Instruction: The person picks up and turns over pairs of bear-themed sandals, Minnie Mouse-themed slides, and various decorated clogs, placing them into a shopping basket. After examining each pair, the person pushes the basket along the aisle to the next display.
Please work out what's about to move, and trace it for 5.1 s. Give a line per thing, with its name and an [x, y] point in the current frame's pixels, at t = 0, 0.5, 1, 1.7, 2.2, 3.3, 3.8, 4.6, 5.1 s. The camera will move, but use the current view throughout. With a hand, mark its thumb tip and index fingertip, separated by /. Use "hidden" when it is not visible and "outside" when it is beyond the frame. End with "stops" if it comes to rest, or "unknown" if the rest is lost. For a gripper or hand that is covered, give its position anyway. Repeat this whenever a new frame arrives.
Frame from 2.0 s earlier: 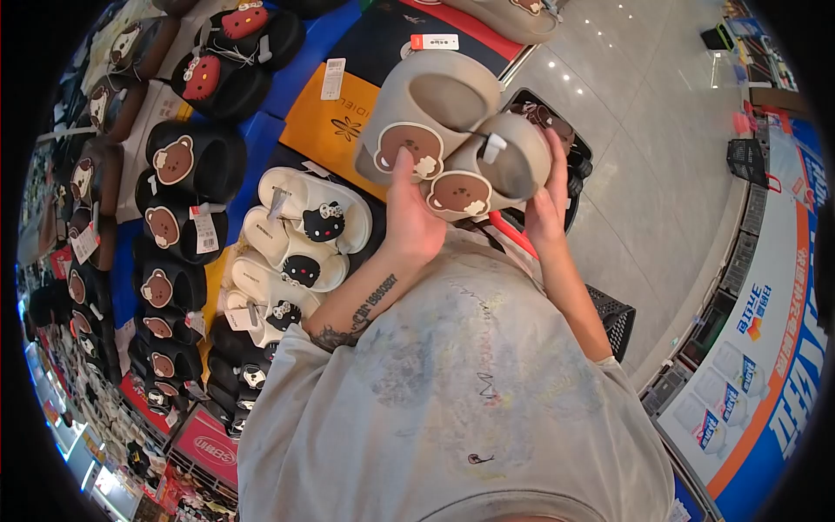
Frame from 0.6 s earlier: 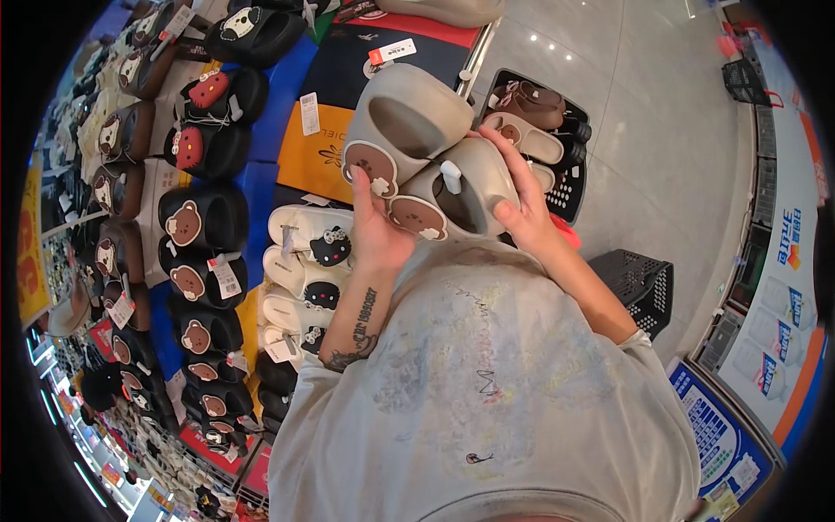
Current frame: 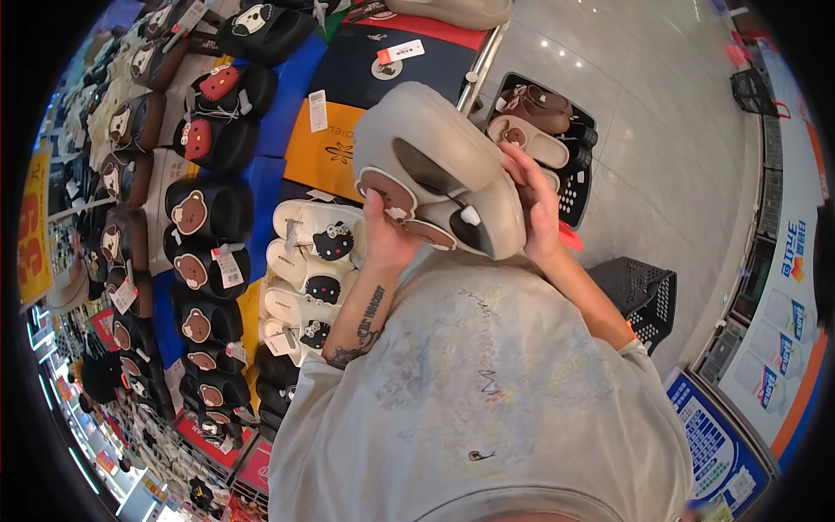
beige bear slides: [437, 176] [427, 151] [410, 144] [429, 170] [431, 135] [404, 139] [402, 156] [362, 147] [362, 145]
left hand: [365, 188]/[395, 161] [446, 207]/[446, 193] [474, 217]/[449, 196] [444, 212]/[440, 203] [467, 201]/[461, 196] [402, 130]/[412, 135] [439, 191]/[430, 157] [376, 162]/[352, 135] [375, 165]/[353, 150]
right hand: [538, 212]/[503, 146] [526, 173]/[522, 115] [472, 174]/[501, 103] [470, 181]/[475, 116] [465, 151]/[485, 91] [520, 145]/[512, 109] [442, 147]/[431, 135] [383, 110]/[375, 104] [380, 113]/[377, 109]

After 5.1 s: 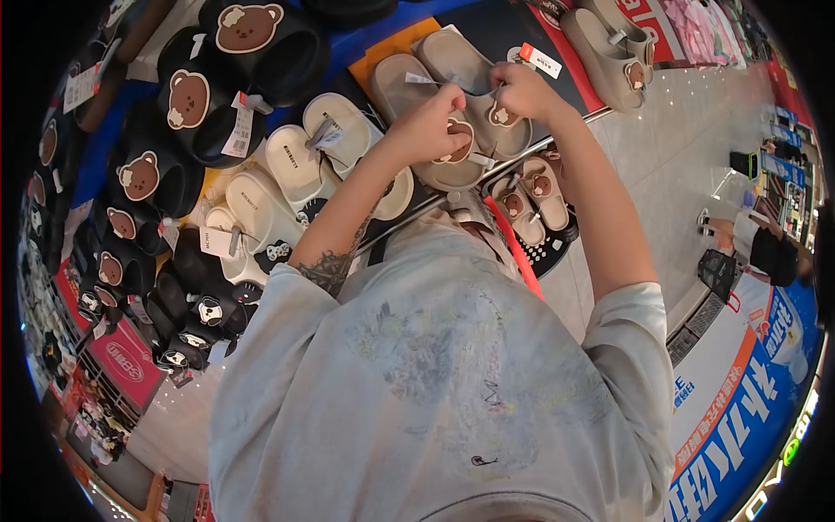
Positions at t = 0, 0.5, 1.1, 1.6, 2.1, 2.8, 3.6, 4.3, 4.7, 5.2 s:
beige bear slides: [532, 200] [532, 200] [532, 200] [532, 200] [532, 200] [564, 169] [619, 188] [600, 108] [547, 68] [543, 63]
black shopping basket with red handle: [532, 215] [532, 215] [563, 213] [591, 207] [609, 184] [589, 180] stops
left hand: [466, 138]/[455, 107] [462, 139]/[455, 102] [527, 271]/[512, 260] [563, 237]/[547, 230] [582, 220]/[569, 212] [581, 169]/[588, 168] [632, 192]/[631, 191] [618, 165]/[616, 149] [577, 100]/[559, 86] [580, 101]/[557, 82]
right hand: [500, 98]/[493, 89] [536, 130]/[537, 92] [532, 274]/[526, 287] [569, 246]/[556, 258] [587, 229]/[576, 241] [563, 175]/[558, 182] [630, 210]/[625, 221] [640, 155]/[652, 149] [578, 75]/[588, 69] [579, 75]/[581, 66]

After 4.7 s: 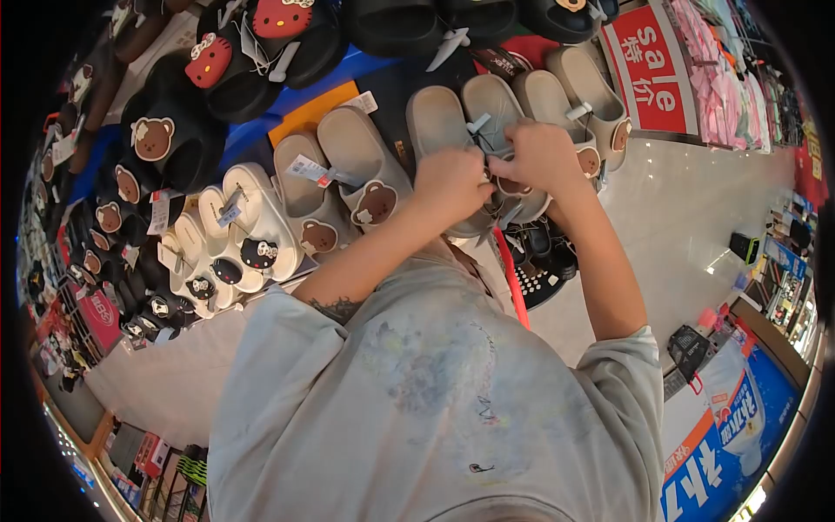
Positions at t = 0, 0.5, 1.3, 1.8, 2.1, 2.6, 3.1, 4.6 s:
beige bear slides: [577, 111] [577, 111] [577, 111] [577, 111] [577, 111] [574, 122] [579, 126] [582, 139]
black shopping basket with red handle: [538, 258] [538, 258] [538, 258] [538, 258] [538, 258] [538, 258] [538, 258] [548, 245]
left hand: [487, 190]/[470, 171] [490, 192]/[470, 166] [461, 199]/[439, 172] [470, 192]/[451, 165] [463, 192]/[443, 163] [560, 209]/[563, 170] [579, 179]/[578, 141] [513, 288]/[500, 279]
right hand: [498, 159]/[520, 149] [497, 159]/[512, 145] [509, 155]/[511, 130] [510, 161]/[512, 132] [510, 161]/[512, 127] [605, 132]/[600, 110] [599, 129]/[606, 128] [518, 304]/[506, 313]

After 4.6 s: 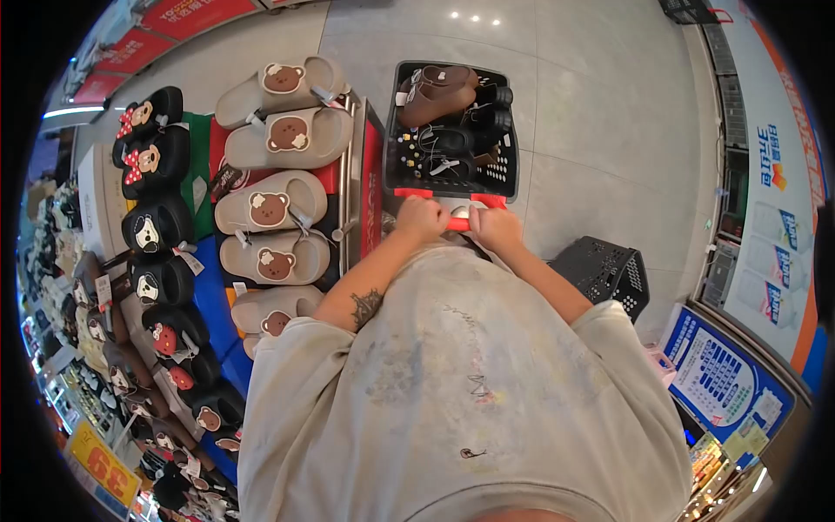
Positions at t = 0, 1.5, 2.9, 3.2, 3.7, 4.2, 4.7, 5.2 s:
black shopping basket with red handle: [453, 130] [416, 40] [276, 40] [253, 44] [226, 49] [231, 56] stops
left hand: [448, 209]/[436, 218] [486, 78]/[482, 100] [318, 28]/[326, 37] [282, 39]/[287, 43] [259, 7]/[260, 17] [146, 150]/[132, 167] [159, 145]/[151, 164] [150, 150]/[136, 169]
right hand: [472, 210]/[481, 223] [496, 64]/[509, 69] [321, 7]/[337, 2] [284, 14]/[302, 8] [266, 17]/[278, 13] [135, 107]/[119, 120] [156, 116]/[151, 127] [155, 118]/[148, 126]

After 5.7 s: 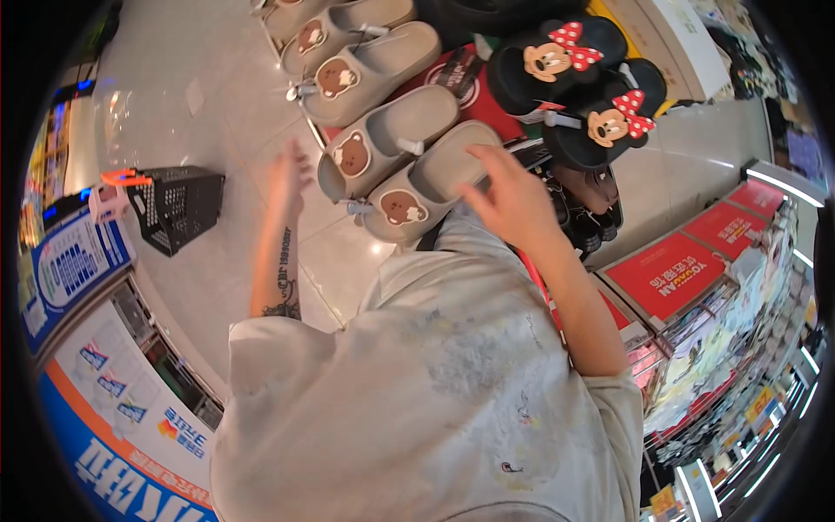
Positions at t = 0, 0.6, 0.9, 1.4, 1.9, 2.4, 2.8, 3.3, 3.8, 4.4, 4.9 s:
beige bear slides: [407, 163] [392, 147] [395, 136] [395, 146] [395, 146] [413, 144] stops
black Minnie Mouse slides: [578, 94] [578, 94] [578, 94] [578, 94] [578, 94] [578, 94] [586, 83] [574, 83] [579, 88] [578, 85] [602, 97]
left hand: [296, 140]/[301, 151] [322, 146]/[309, 130] [323, 138]/[323, 129] [324, 141]/[324, 130] [307, 149]/[312, 131] [321, 115]/[329, 111] [568, 80]/[577, 57] [553, 80]/[600, 65] [566, 95]/[619, 88] [570, 111]/[571, 91] [597, 121]/[586, 93]
right hand: [464, 189]/[476, 158] [426, 194]/[436, 198] [412, 179]/[425, 184] [409, 195]/[424, 192] [416, 212]/[427, 186] [595, 152]/[605, 134] [591, 112]/[627, 90] [589, 110]/[609, 103] [600, 125]/[608, 113] [604, 111]/[629, 111] [637, 155]/[642, 145]

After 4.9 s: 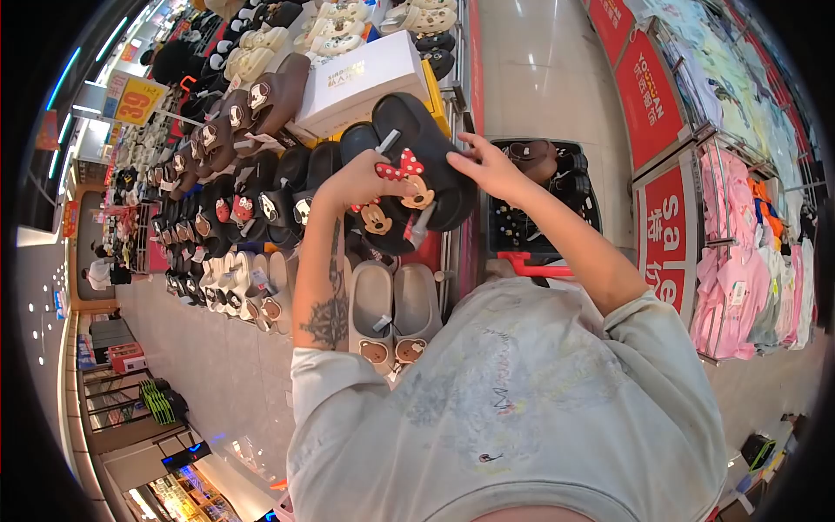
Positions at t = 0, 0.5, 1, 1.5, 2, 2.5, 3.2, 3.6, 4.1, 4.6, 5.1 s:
black Minnie Mouse slides: [404, 172] [477, 178] [523, 194] [554, 220] [573, 188] [578, 201] [580, 201] [561, 201] [565, 205] [576, 216] [581, 208]
left hand: [411, 192]/[394, 190] [508, 244]/[480, 237] [550, 248]/[526, 247] [573, 246]/[564, 251] [561, 182]/[565, 180] [544, 192]/[568, 191] [567, 201]/[579, 197] [575, 221]/[576, 219] [582, 223]/[583, 225] [595, 242]/[587, 249] [572, 214]/[575, 216]
right hand: [450, 158]/[459, 137] [507, 198]/[518, 164] [548, 200]/[556, 168] [590, 219]/[594, 182] [620, 207]/[617, 183] [607, 230]/[627, 180] [613, 236]/[622, 189] [586, 226]/[601, 192] [596, 238]/[606, 199] [615, 208]/[629, 185] [645, 222]/[639, 202]

